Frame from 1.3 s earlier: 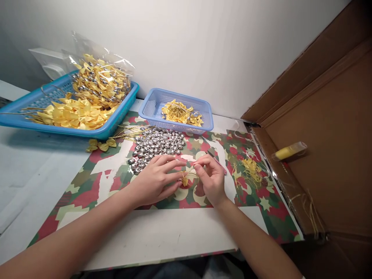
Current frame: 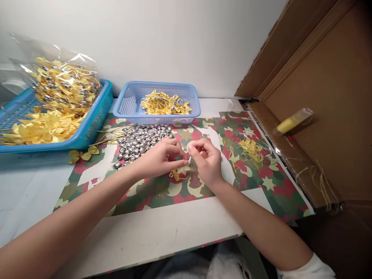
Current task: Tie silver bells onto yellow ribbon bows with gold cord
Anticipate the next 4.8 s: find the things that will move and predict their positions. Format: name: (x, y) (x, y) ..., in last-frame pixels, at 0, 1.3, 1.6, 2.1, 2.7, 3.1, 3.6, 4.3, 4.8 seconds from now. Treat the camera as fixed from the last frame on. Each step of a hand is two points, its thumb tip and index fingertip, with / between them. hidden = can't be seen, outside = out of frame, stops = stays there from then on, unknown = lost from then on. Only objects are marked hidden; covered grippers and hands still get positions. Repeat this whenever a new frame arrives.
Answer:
left hand: (189, 161)/(185, 163) (175, 170)/(177, 174) (193, 156)/(191, 156) (193, 149)/(191, 160) (188, 138)/(187, 149) (183, 132)/(184, 142) (186, 130)/(185, 143) (189, 135)/(188, 147) (188, 131)/(190, 142)
right hand: (190, 147)/(191, 153) (200, 139)/(199, 146) (196, 142)/(195, 148) (187, 166)/(187, 158) (180, 176)/(181, 170) (182, 177)/(178, 171) (179, 175)/(180, 170) (178, 170)/(184, 165) (177, 174)/(183, 167)

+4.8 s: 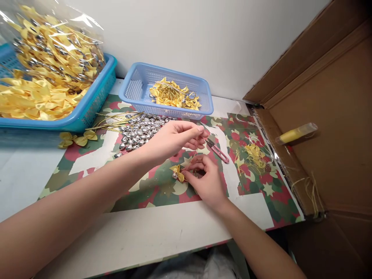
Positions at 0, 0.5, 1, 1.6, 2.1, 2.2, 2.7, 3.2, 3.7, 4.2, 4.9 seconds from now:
left hand: (209, 129)/(207, 140) (204, 126)/(202, 138) (203, 127)/(202, 139) (205, 128)/(204, 139) (206, 128)/(206, 139) (207, 127)/(206, 138) (206, 129)/(202, 142) (180, 145)/(185, 144) (175, 167)/(176, 168) (173, 170)/(175, 171) (173, 171)/(172, 172)
right hand: (184, 172)/(191, 166) (183, 178)/(187, 169) (185, 174)/(187, 166) (183, 174)/(186, 165) (183, 175)/(184, 168) (182, 175)/(184, 168) (183, 171)/(182, 171) (183, 174)/(180, 176) (186, 173)/(189, 180) (184, 176)/(181, 175) (185, 182)/(188, 183)

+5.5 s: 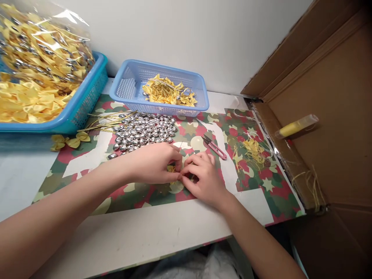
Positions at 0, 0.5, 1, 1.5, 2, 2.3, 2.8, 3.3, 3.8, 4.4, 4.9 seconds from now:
yellow ribbon bow with silver bell and gold cord: (171, 169) (172, 169) (174, 168) (174, 179) (172, 181) (182, 173) (176, 171) (185, 171) (184, 170) (185, 172) (183, 163)
left hand: (178, 173)/(174, 176) (177, 174)/(173, 181) (174, 172)/(173, 179) (170, 178)/(173, 179) (169, 180)/(172, 178) (177, 173)/(175, 177) (185, 170)/(187, 176) (187, 177)/(191, 171) (185, 173)/(181, 174) (185, 171)/(187, 176) (181, 160)/(184, 158)
right hand: (181, 174)/(182, 179) (181, 172)/(182, 177) (188, 170)/(189, 176) (178, 172)/(181, 177) (185, 167)/(188, 173) (180, 166)/(189, 173) (186, 159)/(191, 164) (187, 163)/(192, 168) (185, 162)/(190, 165) (190, 163)/(197, 169) (189, 165)/(193, 172)

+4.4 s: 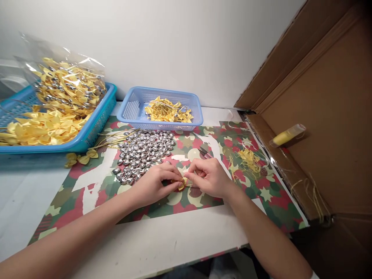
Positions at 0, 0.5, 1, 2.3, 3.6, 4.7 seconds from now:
yellow ribbon bow with silver bell and gold cord: (182, 184) (179, 174) (172, 175) (173, 173) (173, 175) (175, 178)
left hand: (182, 182)/(185, 187) (178, 171)/(181, 170) (180, 164)/(181, 165) (177, 162)/(180, 166) (174, 165)/(177, 170) (176, 177)/(179, 181)
right hand: (186, 174)/(192, 180) (185, 176)/(189, 183) (180, 171)/(180, 177) (179, 175)/(185, 185) (180, 169)/(173, 167) (188, 179)/(190, 183)

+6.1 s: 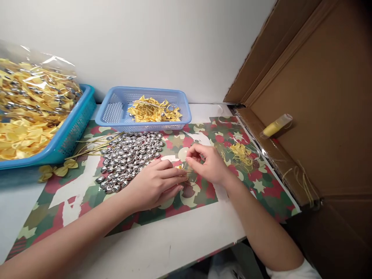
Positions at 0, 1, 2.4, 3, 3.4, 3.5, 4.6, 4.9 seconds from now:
left hand: (180, 186)/(189, 182) (192, 163)/(189, 169) (192, 159)/(191, 165) (191, 154)/(189, 159) (190, 153)/(189, 158) (189, 152)/(188, 157) (186, 144)/(185, 150) (188, 144)/(187, 151)
right hand: (188, 159)/(188, 163) (189, 170)/(189, 173) (188, 172)/(186, 177) (185, 173)/(184, 175) (189, 168)/(186, 174) (190, 167)/(187, 174) (187, 172)/(186, 176) (189, 172)/(185, 175)

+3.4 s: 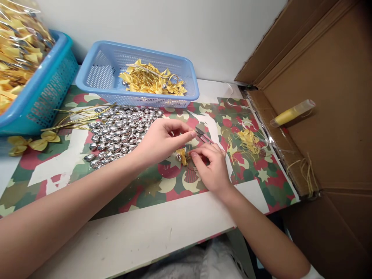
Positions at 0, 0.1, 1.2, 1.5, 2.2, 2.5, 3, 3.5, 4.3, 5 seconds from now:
left hand: (197, 134)/(194, 141) (196, 134)/(193, 140) (193, 123)/(192, 130) (196, 123)/(194, 132) (202, 130)/(198, 136) (203, 129)/(199, 135) (205, 129)/(200, 136) (203, 123)/(198, 130) (205, 127)/(202, 134) (205, 130)/(203, 137)
right hand: (193, 152)/(188, 158) (194, 151)/(189, 158) (190, 156)/(188, 161) (191, 156)/(188, 159) (189, 152)/(188, 157) (187, 157)/(187, 157) (188, 154)/(187, 159) (187, 158)/(187, 162) (186, 154)/(187, 160) (185, 152)/(187, 158)

